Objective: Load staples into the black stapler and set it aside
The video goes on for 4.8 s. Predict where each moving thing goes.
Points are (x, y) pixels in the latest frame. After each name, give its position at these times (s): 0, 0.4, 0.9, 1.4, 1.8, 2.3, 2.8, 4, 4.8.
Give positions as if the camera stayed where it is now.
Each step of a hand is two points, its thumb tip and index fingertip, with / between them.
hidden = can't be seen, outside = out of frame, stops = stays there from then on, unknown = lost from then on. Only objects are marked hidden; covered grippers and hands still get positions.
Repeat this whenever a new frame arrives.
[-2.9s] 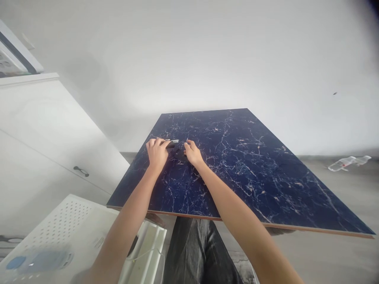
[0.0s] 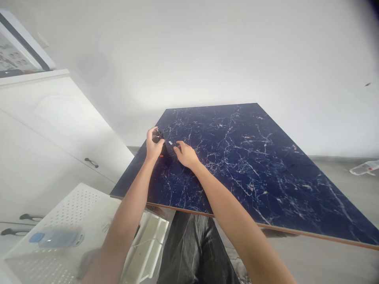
black stapler: (158, 136) (151, 139) (151, 137) (154, 137) (152, 144) (154, 140) stops
red and white staple box: hidden hidden hidden hidden hidden (157, 134) (166, 145) (164, 149) (164, 149)
white patterned staple box: hidden (148, 147) (148, 147) (152, 143) (156, 140) (151, 144) (145, 149) stops
left hand: (162, 140)/(157, 127) (163, 139)/(163, 136) (165, 140)/(162, 133) (163, 135)/(163, 133) (158, 147)/(157, 147) (159, 137)/(161, 129) (171, 150)/(168, 133) (214, 162)/(214, 149) (209, 149)/(212, 153)
right hand: (175, 147)/(176, 143) (169, 144)/(167, 132) (173, 146)/(169, 135) (173, 144)/(173, 143) (166, 159)/(165, 160) (168, 149)/(165, 148) (183, 136)/(179, 136) (193, 170)/(190, 148) (197, 148)/(193, 151)

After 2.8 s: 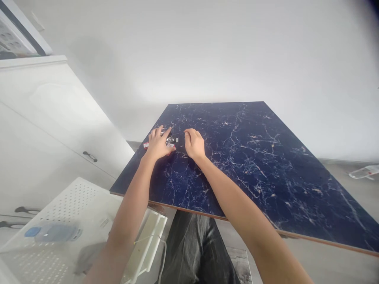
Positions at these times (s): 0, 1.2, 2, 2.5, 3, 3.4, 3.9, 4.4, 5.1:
black stapler: (164, 134) (164, 134) (164, 134) (164, 134) (161, 135) (168, 135) (195, 147) stops
red and white staple box: (170, 141) (168, 145) (168, 145) (168, 145) (168, 145) (171, 145) (190, 163) stops
white patterned staple box: (146, 145) (146, 145) (146, 145) (146, 145) (165, 143) (181, 142) (202, 140) (203, 139) (214, 144)
silver strip of staples: (177, 140) (177, 140) (177, 140) (177, 140) (177, 140) (177, 140) (204, 162) stops
left hand: (174, 147)/(171, 129) (221, 161)/(220, 148) (215, 147)/(218, 151) (212, 151)/(216, 152) (150, 131)/(151, 132) (166, 131)/(168, 134) (200, 145)/(200, 148) (196, 140)/(198, 148) (185, 133)/(192, 141)
right hand: (188, 133)/(183, 132) (198, 169)/(195, 146) (203, 146)/(198, 149) (202, 148)/(198, 149) (199, 153)/(194, 154) (199, 153)/(195, 156) (204, 150)/(204, 150) (211, 148)/(206, 144) (215, 144)/(214, 144)

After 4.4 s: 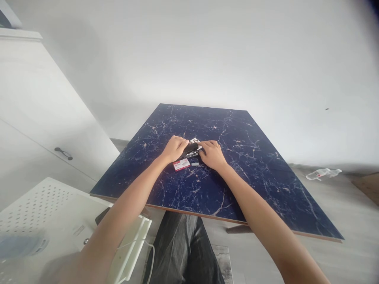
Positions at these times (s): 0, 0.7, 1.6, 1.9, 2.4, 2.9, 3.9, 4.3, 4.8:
white patterned staple box: (195, 141) (206, 146) (205, 147) (216, 150) hidden hidden (224, 145) stops
silver strip of staples: (195, 164) (195, 164) (195, 164) (195, 164) (201, 151) (205, 147) (199, 152) (205, 145) (201, 151)
left hand: (189, 141)/(189, 149) (178, 134)/(184, 142) (180, 139)/(183, 142) stops
right hand: (202, 150)/(197, 146) (206, 147)/(204, 146) (206, 153)/(205, 153) (209, 152)/(209, 154) (205, 150)/(204, 152) (206, 149)/(204, 146) (201, 153)/(198, 152) (207, 145)/(203, 142) (203, 149)/(202, 150)

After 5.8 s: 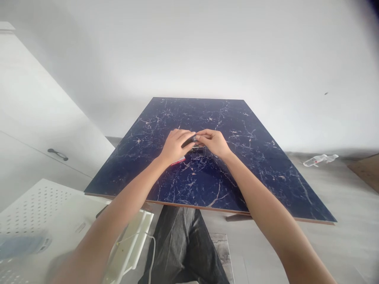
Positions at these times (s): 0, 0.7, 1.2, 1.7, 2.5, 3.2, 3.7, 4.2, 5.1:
silver strip of staples: (196, 138) (198, 143) (196, 146) (196, 147) hidden hidden hidden hidden hidden
left hand: (193, 142)/(195, 134) (188, 138)/(191, 134) (184, 137)/(186, 129) (185, 140)/(187, 136) (181, 151)/(181, 146) (180, 152)/(182, 143) (175, 153)/(178, 142) (176, 153)/(179, 142) (187, 142)/(187, 134)
right hand: (196, 137)/(196, 137) (200, 143)/(200, 141) (199, 148)/(198, 146) (201, 142)/(201, 146) unknown

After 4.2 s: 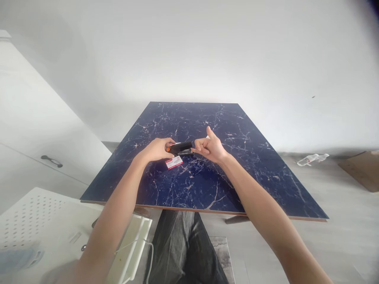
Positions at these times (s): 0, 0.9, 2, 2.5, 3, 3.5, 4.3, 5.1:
black stapler: (181, 148) (191, 147) (193, 148) (192, 147) (192, 147) (192, 147) (190, 142) (191, 143)
red and white staple box: (174, 163) (174, 163) (184, 162) (189, 167) (189, 167) (189, 167) (187, 171) (186, 167)
white patterned staple box: hidden (211, 135) (205, 132) (167, 142) (170, 131) (181, 157) (184, 155) (181, 152)
left hand: (174, 156)/(176, 146) (184, 145)/(184, 137) (188, 168)/(183, 153) (169, 159)/(169, 149) (172, 139)/(173, 138) (180, 153)/(184, 147) (182, 162)/(179, 153) (182, 153)/(179, 152)
right hand: (210, 124)/(201, 149) (211, 138)/(218, 127) (207, 132)/(210, 127) (195, 139)/(191, 138) (196, 142)/(192, 142) (197, 141)/(193, 143) (190, 173)/(188, 171) (187, 176)/(182, 164)

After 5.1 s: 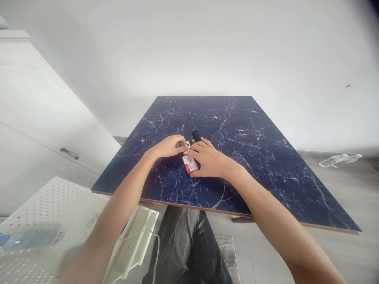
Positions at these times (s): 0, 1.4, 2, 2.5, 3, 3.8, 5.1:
red and white staple box: (190, 164) (195, 155) (194, 156) (196, 157) (197, 157) (196, 154) (193, 152)
white patterned staple box: (187, 148) (192, 143) (191, 141) (192, 142) (193, 142) (192, 140) (190, 141)
left hand: (187, 148)/(185, 148) (196, 165)/(194, 145) (191, 166)/(191, 152) (190, 154)/(187, 148) (191, 156)/(192, 150) (195, 164)/(192, 148) (191, 163)/(190, 130)
right hand: (192, 172)/(187, 161) (197, 143)/(201, 147) (196, 143)/(201, 146) (196, 143)/(201, 146) (197, 143)/(201, 146) (197, 141)/(201, 147) (194, 145)/(200, 136)

